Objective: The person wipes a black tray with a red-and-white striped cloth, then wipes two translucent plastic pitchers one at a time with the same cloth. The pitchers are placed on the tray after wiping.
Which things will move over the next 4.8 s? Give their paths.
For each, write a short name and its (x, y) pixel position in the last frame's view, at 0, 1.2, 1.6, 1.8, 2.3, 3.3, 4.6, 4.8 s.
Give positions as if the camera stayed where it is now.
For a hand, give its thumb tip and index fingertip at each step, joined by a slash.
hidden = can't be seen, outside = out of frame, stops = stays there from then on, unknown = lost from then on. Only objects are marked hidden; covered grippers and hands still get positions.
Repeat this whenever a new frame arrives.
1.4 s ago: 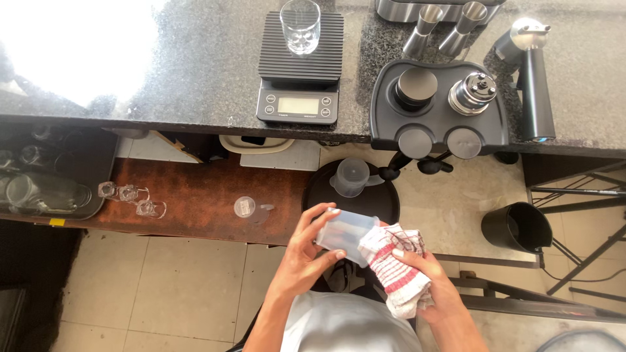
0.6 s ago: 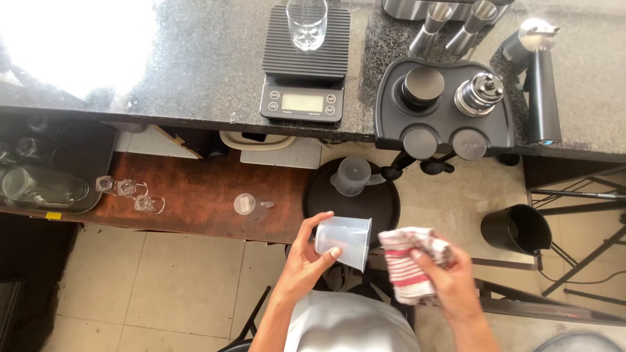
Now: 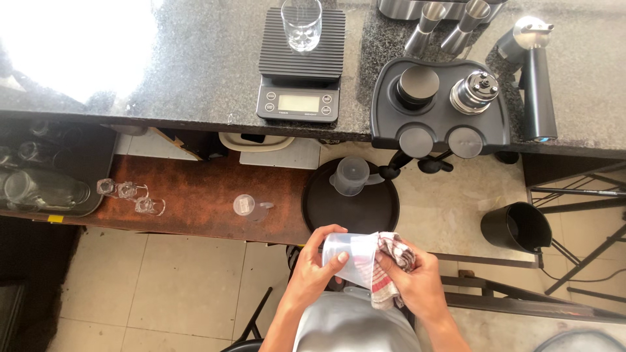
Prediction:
translucent plastic pitcher: (350, 258) (345, 250) (345, 241) (340, 232) (351, 255) (345, 263) (331, 252) (352, 262)
red-and-white striped cloth: (387, 267) (418, 248) (398, 261) (422, 248) (413, 254) (407, 256) (407, 280) (409, 273)
left hand: (348, 255)/(344, 233) (333, 246)/(335, 226) (329, 246)/(327, 215) (316, 241)/(326, 223) (342, 272)/(342, 223) (336, 276)/(336, 228) (313, 265)/(330, 221) (333, 271)/(349, 227)
right hand: (379, 257)/(377, 245) (422, 239)/(422, 228) (406, 261)/(403, 246) (425, 247)/(426, 234) (412, 250)/(409, 233) (401, 256)/(402, 238) (401, 276)/(402, 259) (415, 261)/(403, 247)

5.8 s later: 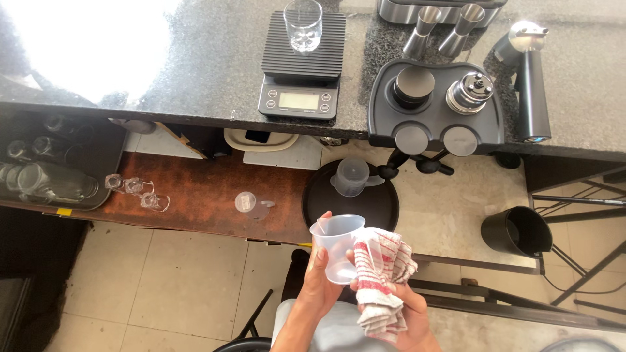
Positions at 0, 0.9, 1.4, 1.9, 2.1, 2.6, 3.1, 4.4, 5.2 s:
translucent plastic pitcher: (339, 248) (324, 240) (317, 249) (337, 258) (334, 257) (339, 260) (338, 257) (342, 253) (340, 248)
red-and-white striped cloth: (381, 278) (374, 304) (391, 260) (363, 251) (356, 251) (357, 248) (357, 250) (356, 266) (355, 251)
left hand: (320, 250)/(329, 216) (297, 233)/(315, 212) (300, 241)/(305, 233) (323, 246)/(323, 243) (323, 246)/(322, 241) (329, 248)/(330, 240) (326, 247)/(325, 233) (322, 252)/(329, 229) (332, 250)/(321, 226)
right hand: (391, 284)/(364, 257) (376, 287)/(364, 289) (386, 261)/(386, 237) (366, 278)/(356, 240) (362, 288)/(355, 244) (359, 268)/(355, 239) (362, 273)/(358, 243) (353, 288)/(360, 265) (353, 274)/(355, 245)

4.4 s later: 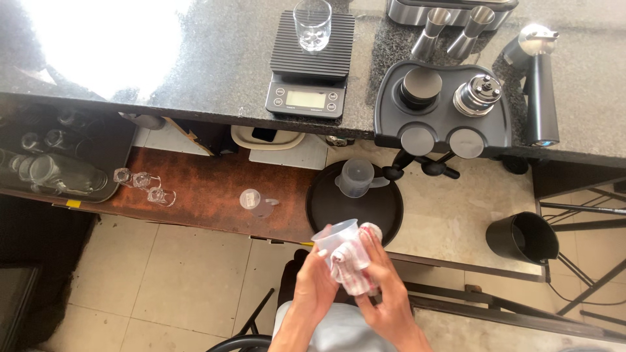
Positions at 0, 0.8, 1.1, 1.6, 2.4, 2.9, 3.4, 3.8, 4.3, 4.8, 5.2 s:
translucent plastic pitcher: (342, 250) (340, 244) (347, 247) (346, 243) (345, 238) (353, 242) (344, 240) (353, 244) (356, 241) (365, 241) (363, 238)
red-and-white striped cloth: (356, 262) (355, 248) (368, 246) (368, 248) (357, 247) (376, 248) (357, 255) (376, 247) (383, 238) (397, 234) (392, 235)
left hand: (322, 248)/(330, 226) (332, 246)/(322, 223) (336, 245)/(330, 222) (343, 254)/(334, 225) (335, 250)/(331, 226) (335, 248)/(342, 232) (330, 244)/(339, 220) (340, 249)/(344, 223) (338, 242)/(344, 222) (345, 239)/(344, 214) (345, 239)/(341, 212)
right hand: (353, 284)/(360, 261) (353, 270)/(355, 242) (371, 261)/(374, 227) (369, 260)/(373, 228) (359, 269)/(359, 244) (384, 267)/(382, 234) (354, 279)/(350, 256) (379, 262)/(378, 230) (388, 251)/(387, 226) (407, 247)/(400, 222) (393, 245)/(394, 221)

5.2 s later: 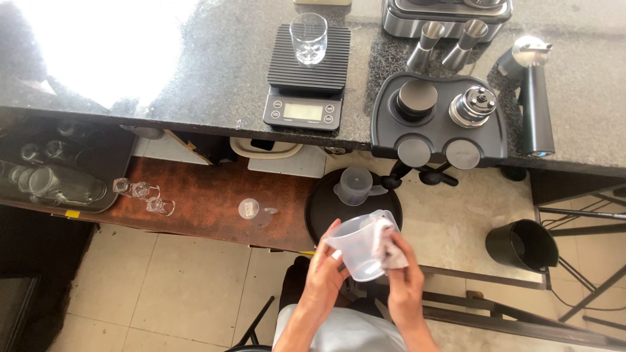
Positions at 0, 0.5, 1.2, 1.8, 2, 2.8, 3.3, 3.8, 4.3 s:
translucent plastic pitcher: (359, 247) (345, 253) (346, 256) (347, 252) (357, 261) (357, 262) (352, 257) (320, 246) (333, 251)
red-and-white striped cloth: (388, 244) (369, 256) (367, 256) (383, 252) (383, 252) (383, 245) (383, 252) (402, 262) (390, 261)
left hand: (341, 250)/(338, 221) (339, 259)/(337, 224) (334, 260)/(340, 230) (337, 256)/(324, 229) (351, 265)/(330, 231) (354, 268)/(336, 234) (347, 261)/(329, 233) (324, 259)/(310, 223) (340, 274)/(322, 224)
right hand: (390, 255)/(391, 230) (369, 270)/(376, 246) (374, 275)/(369, 247) (395, 267)/(385, 243) (384, 262)/(382, 241) (382, 252)/(380, 235) (389, 258)/(386, 239) (420, 265)/(415, 242) (407, 273)/(386, 238)

